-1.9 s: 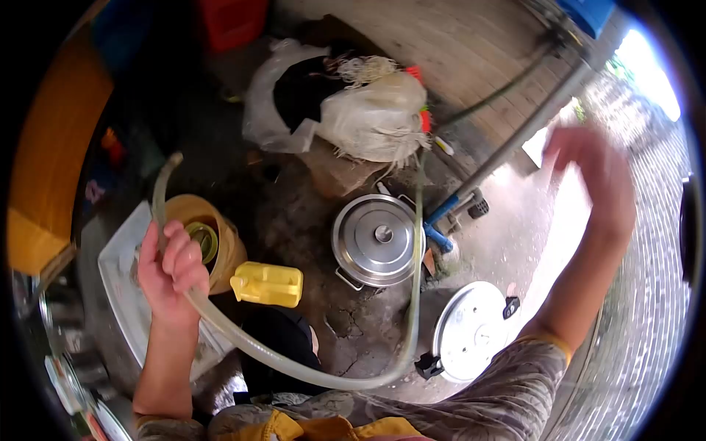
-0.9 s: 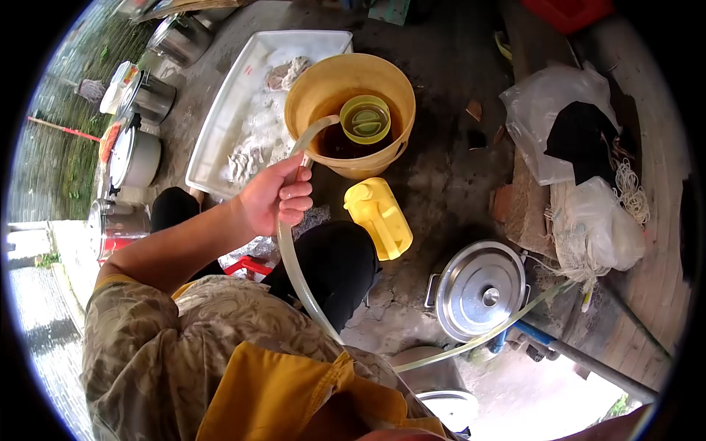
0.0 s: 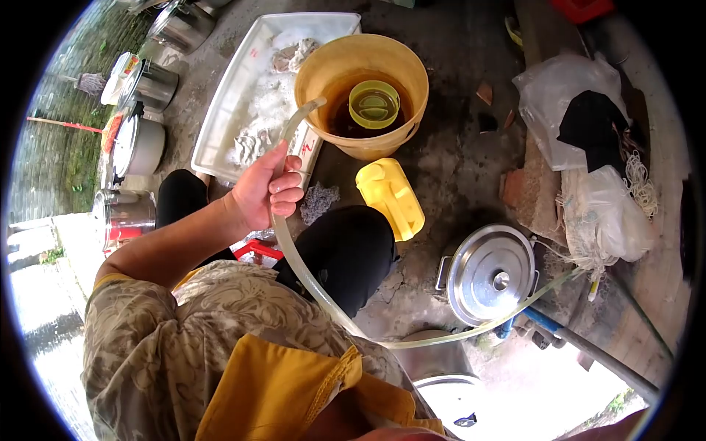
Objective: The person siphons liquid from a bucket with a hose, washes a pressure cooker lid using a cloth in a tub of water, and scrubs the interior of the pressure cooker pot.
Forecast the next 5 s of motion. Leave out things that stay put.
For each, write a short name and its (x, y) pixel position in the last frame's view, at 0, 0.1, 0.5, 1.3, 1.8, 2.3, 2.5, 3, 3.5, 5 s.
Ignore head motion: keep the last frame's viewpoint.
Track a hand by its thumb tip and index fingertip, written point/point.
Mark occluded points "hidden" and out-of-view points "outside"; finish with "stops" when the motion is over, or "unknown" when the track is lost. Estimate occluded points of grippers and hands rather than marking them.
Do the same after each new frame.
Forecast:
translucent plastic hose: (351, 327) (344, 330) (302, 327) (270, 312) (255, 331) (246, 333) (246, 333) (251, 325) (273, 320) (268, 321)
left hand: (285, 140)/(297, 166) (274, 143)/(286, 168) (238, 150)/(249, 174) (221, 127)/(240, 138) (226, 104)/(231, 112) (207, 121)/(208, 130) (206, 114)/(208, 123) (205, 81)/(209, 91) (247, 82)/(249, 92) (247, 89)/(244, 100)
right hand: (621, 279)/(629, 273) (620, 285)/(629, 279) (509, 337)/(526, 327) (319, 372)/(326, 373) (304, 400)/(310, 408) (313, 398)/(320, 407) (314, 399)/(320, 407) (319, 393)/(325, 404) stops

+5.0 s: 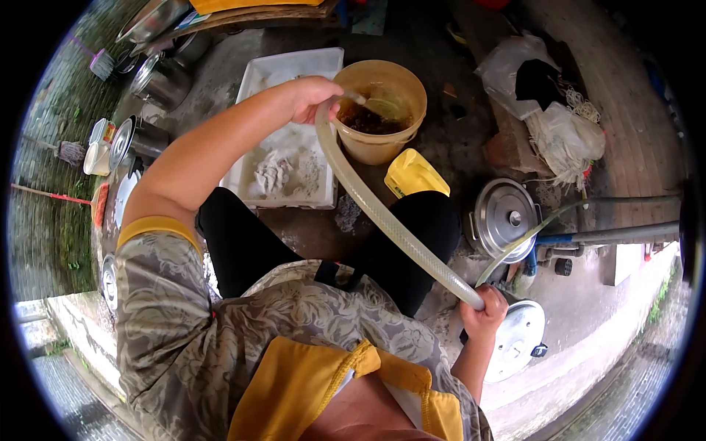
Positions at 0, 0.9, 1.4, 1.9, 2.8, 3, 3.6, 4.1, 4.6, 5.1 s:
translucent plastic hose: (410, 245) (417, 232) (420, 233) (422, 222) (435, 218) (431, 222) (413, 216) (415, 220) (421, 231) (416, 218)
left hand: (343, 89)/(340, 98) (335, 95)/(336, 101) (354, 91)/(352, 99) (350, 78)/(352, 84) (362, 74)/(363, 81) (356, 78)/(358, 86) (329, 70)/(329, 77) (329, 82)/(330, 91) (346, 100)/(345, 107) (327, 76)/(328, 82)
right hand: (464, 295)/(475, 298) (476, 293)/(484, 295) (475, 291)/(485, 295) (469, 289)/(479, 291) (483, 289)/(492, 293) (482, 290)/(490, 294) (469, 282)/(479, 285) (474, 285)/(483, 289) (480, 289)/(489, 294) (472, 286)/(482, 287)

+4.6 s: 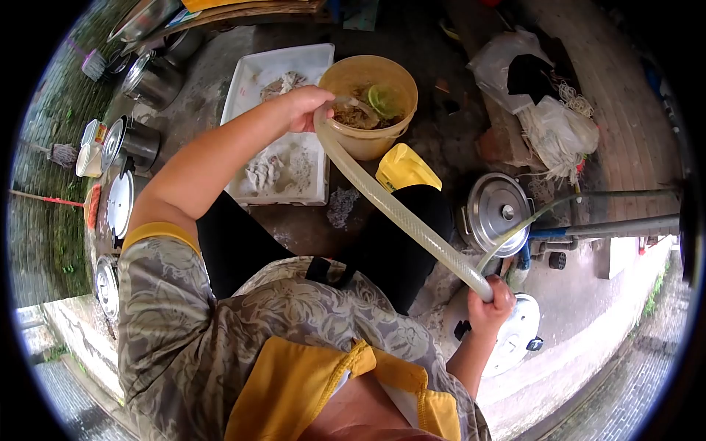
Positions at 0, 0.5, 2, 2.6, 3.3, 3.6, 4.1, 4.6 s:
translucent plastic hose: (413, 225) (407, 212) (400, 215) (423, 215) (403, 218) (387, 235) (376, 252) (408, 219)
left hand: (336, 95)/(335, 102) (317, 71)/(318, 77) (303, 92)/(304, 97) (341, 94)/(343, 100) (306, 87)/(310, 91) (280, 77)/(285, 85) (277, 81)/(278, 93) (331, 75)/(331, 82)
right hand: (473, 284)/(483, 288) (466, 280)/(475, 281) (464, 277)/(475, 278) (475, 280)/(485, 284) (466, 276)/(477, 279) (461, 279)/(475, 282) (456, 286)/(469, 291) (476, 291)/(486, 294)

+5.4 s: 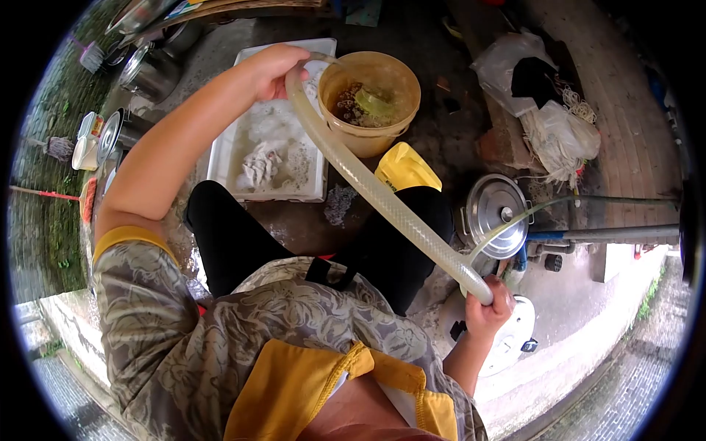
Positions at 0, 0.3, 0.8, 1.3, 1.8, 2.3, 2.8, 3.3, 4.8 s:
translucent plastic hose: (399, 214) (386, 235) (365, 269) (363, 277) (367, 267) (384, 215) (383, 212) (396, 220) (398, 235)
left hand: (311, 53)/(313, 61) (279, 70)/(283, 79) (247, 110)/(260, 114) (248, 131)/(261, 132) (262, 127)/(273, 130) (283, 84)/(292, 97) (285, 75)/(299, 91) (299, 101)/(309, 111) (285, 107)/(297, 106)
right hand: (470, 286)/(481, 290) (467, 288)/(477, 291) (448, 294)/(463, 298) (443, 294)/(459, 300) (439, 289)/(456, 293) (434, 269)/(447, 255) (428, 256)/(446, 241) (401, 252)/(416, 239) (621, 194)/(631, 186)

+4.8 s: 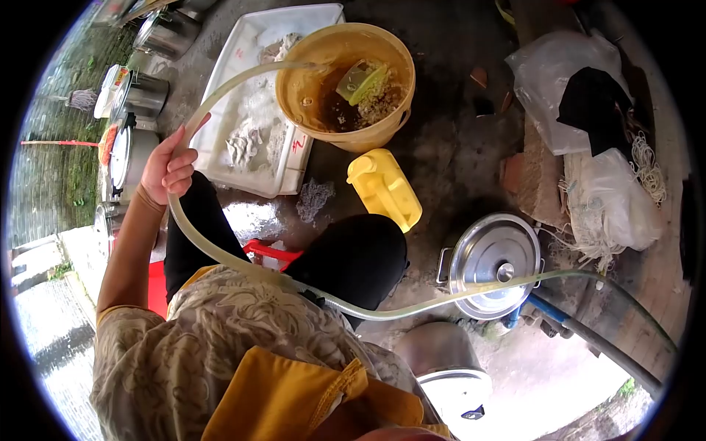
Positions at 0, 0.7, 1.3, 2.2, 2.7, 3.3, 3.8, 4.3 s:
translucent plastic hose: (303, 290) (301, 289) (305, 290) (288, 288) (261, 300) (370, 323) outside hidden
left hand: (180, 128)/(206, 118) (184, 128)/(210, 121) (192, 122)/(217, 114) (184, 124)/(211, 116) (154, 134)/(182, 121) (165, 43)/(180, 43) (255, 8)/(270, 14) outside
right hand: (650, 316)/(664, 311) (635, 278)/(651, 269) (636, 272)/(651, 260) (659, 278)/(675, 267) (397, 309)/(416, 297) outside unknown

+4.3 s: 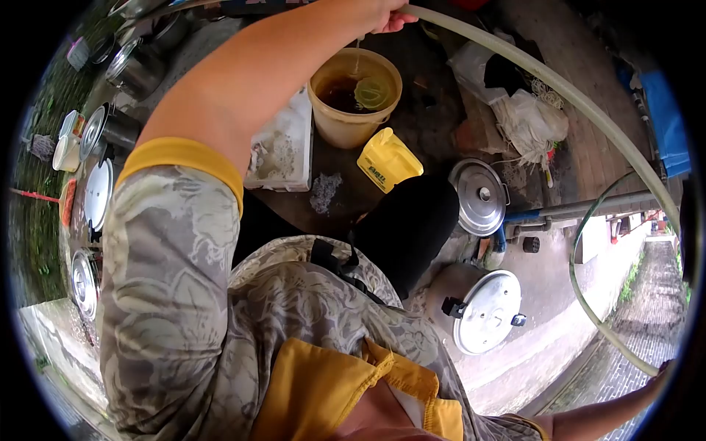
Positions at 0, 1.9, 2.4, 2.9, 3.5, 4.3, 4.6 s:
translucent plastic hose: (601, 119) hidden hidden (605, 125) (612, 128) (599, 141) (597, 147)

